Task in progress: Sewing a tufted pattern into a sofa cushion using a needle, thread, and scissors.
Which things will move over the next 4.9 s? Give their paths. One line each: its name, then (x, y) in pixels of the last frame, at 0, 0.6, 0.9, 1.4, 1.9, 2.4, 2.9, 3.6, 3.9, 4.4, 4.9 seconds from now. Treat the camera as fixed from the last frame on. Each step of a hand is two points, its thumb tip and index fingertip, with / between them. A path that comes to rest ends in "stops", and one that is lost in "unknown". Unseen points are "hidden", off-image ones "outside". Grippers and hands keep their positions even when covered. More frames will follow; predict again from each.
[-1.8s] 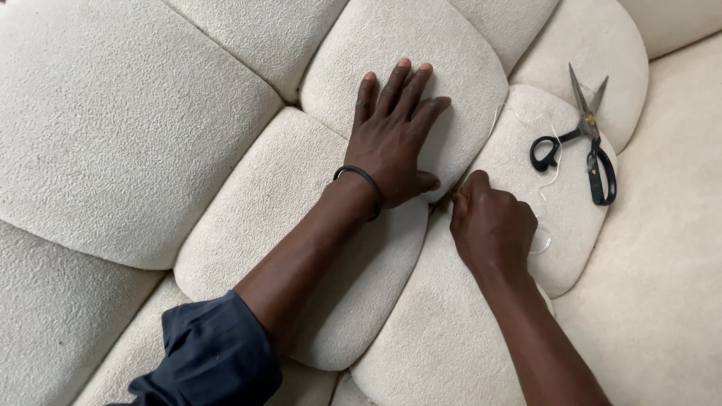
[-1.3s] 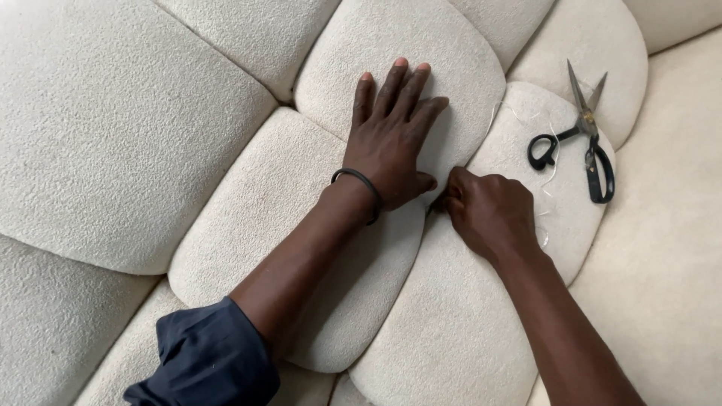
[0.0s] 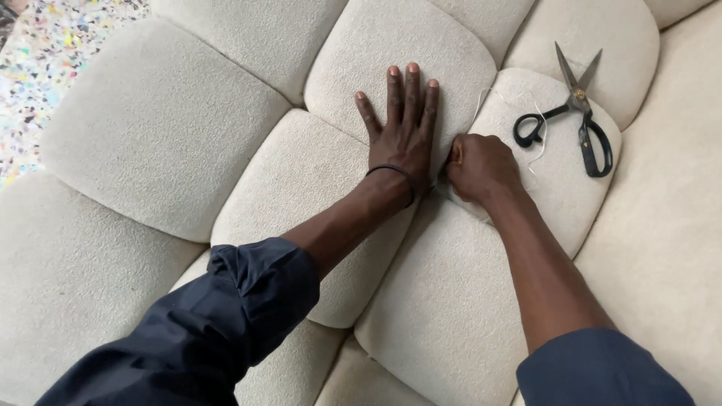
white sewing thread: (539, 135) (542, 132) (541, 135) (549, 128) (548, 123) (546, 129) (542, 124) (545, 126) (546, 125) (544, 125) (541, 128)
left hand: (426, 150)/(432, 80) (440, 139)/(433, 82) (435, 147)/(432, 83) (440, 157)/(434, 83) (420, 142)/(434, 83) (429, 149)/(429, 86) (418, 217)/(425, 194) (422, 190)/(422, 185) (421, 183)/(422, 175) (424, 185)/(428, 176) (425, 197)/(429, 177)
right hand: (458, 166)/(453, 165) (457, 179)/(451, 178) (457, 166)/(460, 161) (448, 160)/(452, 154) (457, 151)/(456, 156) (462, 153)/(450, 158) (458, 149)/(456, 148) (459, 149)/(457, 153) (458, 158)/(461, 147) (458, 163)/(453, 160) (445, 188)/(444, 161)

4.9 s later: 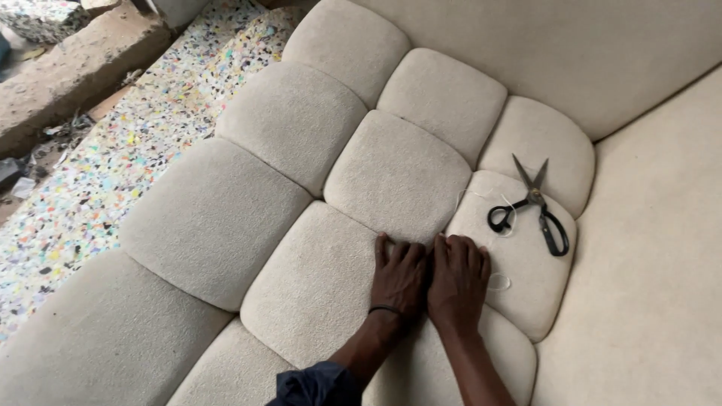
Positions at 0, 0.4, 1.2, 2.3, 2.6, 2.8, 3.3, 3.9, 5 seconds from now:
curved metal needle: hidden hidden (488, 274) (445, 239) (443, 261) (446, 263) hidden hidden (437, 267)
white sewing thread: (510, 217) (493, 228) (456, 307) (431, 277) (437, 282) (423, 287) (413, 255) (405, 228) (417, 241)
left hand: (425, 270)/(427, 253) (419, 267)/(413, 267) (443, 314)/(454, 300) (458, 315)/(446, 328) (454, 331)/(442, 334) (430, 281)/(426, 288) (392, 213)/(383, 232) (397, 220)/(405, 224) (389, 213)/(382, 207)
right hand: (440, 262)/(438, 240) (425, 286)/(427, 270) (505, 301)/(496, 296) (450, 243)/(449, 238) (453, 255)/(461, 251) (454, 264)/(461, 264) (442, 258)/(448, 263) (437, 236)/(439, 234) (442, 263)/(454, 275)

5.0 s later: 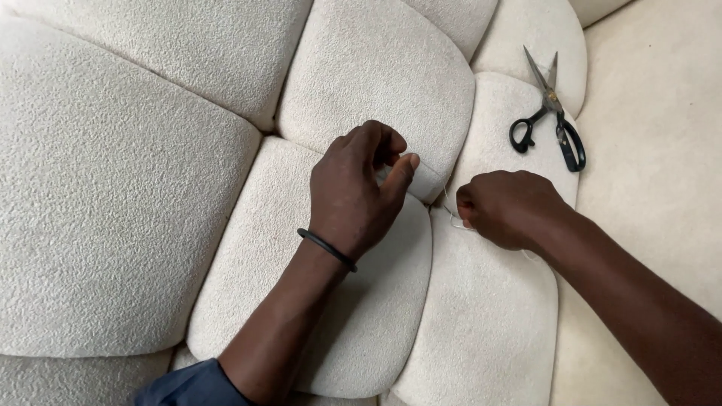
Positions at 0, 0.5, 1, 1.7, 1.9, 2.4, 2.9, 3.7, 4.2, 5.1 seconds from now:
curved metal needle: (458, 219) (439, 218) (440, 210) (438, 215) (437, 214) (439, 215) (438, 218) (438, 221) (435, 220) (442, 224)
white sewing thread: (443, 192) (434, 175) stops
right hand: (466, 213)/(482, 226) (451, 220)/(463, 229) (451, 200)/(452, 214) (448, 205)/(449, 213) (446, 207)/(449, 216) (450, 207)/(454, 221) (449, 214)/(450, 228) (454, 220)/(445, 224) (452, 225)/(444, 228) (458, 224)/(462, 230)

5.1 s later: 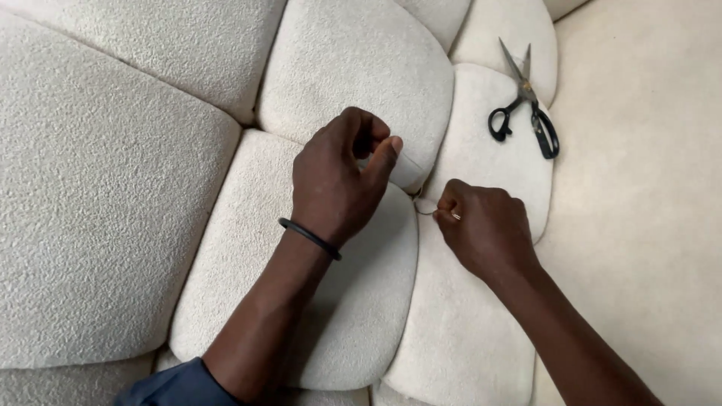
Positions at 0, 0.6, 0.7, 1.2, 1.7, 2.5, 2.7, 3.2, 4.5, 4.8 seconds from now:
white sewing thread: (414, 167) (419, 169) (419, 169) (419, 170) (515, 227) (510, 234) (501, 229) (501, 232) (527, 234) (522, 233)
left hand: (394, 144)/(381, 146) (399, 145)/(387, 148) (401, 145)/(387, 147) (402, 144)/(388, 146) (416, 160)/(384, 125) (419, 170)/(442, 134) (425, 168)/(429, 164) (429, 164)/(434, 150) (453, 153)/(445, 151) (449, 122)/(443, 121)
right hand: (442, 212)/(445, 218) (434, 214)/(435, 218) (431, 219)/(436, 223) (430, 224)/(443, 226) (426, 214)/(428, 229) (427, 228)/(419, 234) (423, 222)/(418, 227) (420, 228)/(418, 226) (435, 168)/(446, 162) (451, 128)/(454, 122)

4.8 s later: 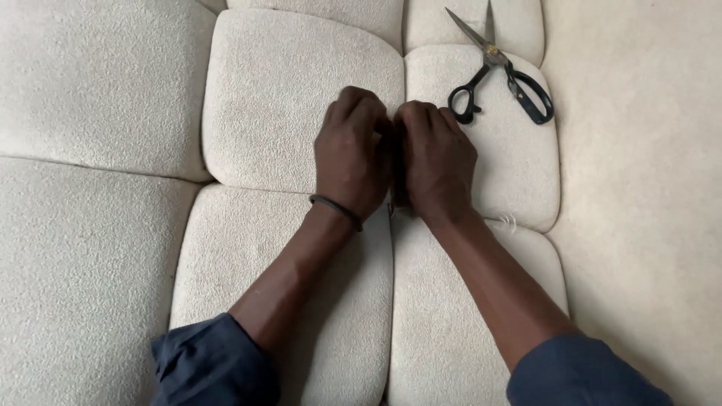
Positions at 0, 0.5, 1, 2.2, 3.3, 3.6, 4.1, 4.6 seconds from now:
white sewing thread: (508, 223) (474, 166) (427, 171) (408, 123) (498, 156) (403, 166) (403, 157) (404, 163)
left hand: (393, 126)/(386, 127) (439, 170)/(436, 188) (405, 115)/(396, 146) (395, 131)/(394, 134) (399, 164)/(398, 169) (365, 193)/(365, 185) (378, 188)/(370, 187) (377, 192)/(389, 182)
right hand: (401, 129)/(403, 123) (517, 62)/(514, 65) (439, 173)/(456, 103) (395, 47)/(384, 72) (408, 179)/(416, 87) (428, 184)/(430, 87) (395, 203)/(416, 97) (425, 170)/(417, 97)

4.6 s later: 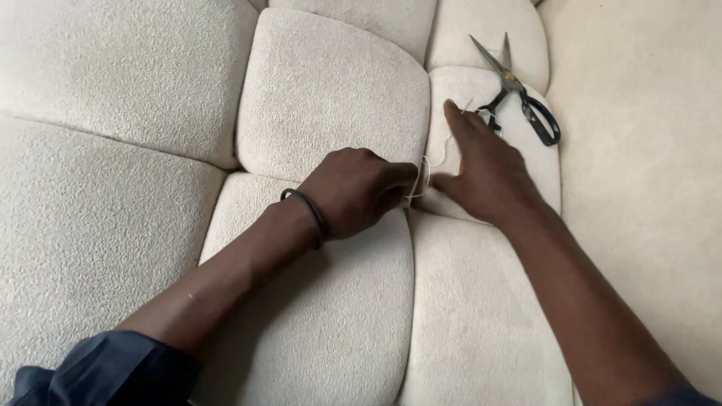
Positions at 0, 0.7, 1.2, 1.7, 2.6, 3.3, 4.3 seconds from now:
curved metal needle: (467, 106) (430, 214) (425, 209) (420, 203) (422, 225) (416, 232) (433, 241)
white sewing thread: (429, 165) (457, 164) (463, 164) (462, 165) (460, 172) (456, 173) (448, 199)
left hand: (403, 189)/(413, 182) (396, 185)/(410, 175) (401, 180)/(405, 170) (398, 176)/(398, 169) (398, 173)/(399, 168) (398, 174)/(403, 162) (406, 157)/(387, 163)
right hand: (447, 173)/(445, 105) (449, 213)/(457, 214) (435, 197)/(441, 199) (441, 210)/(443, 220) (436, 239)/(431, 240) (427, 239)/(419, 239) (450, 258)/(442, 255)

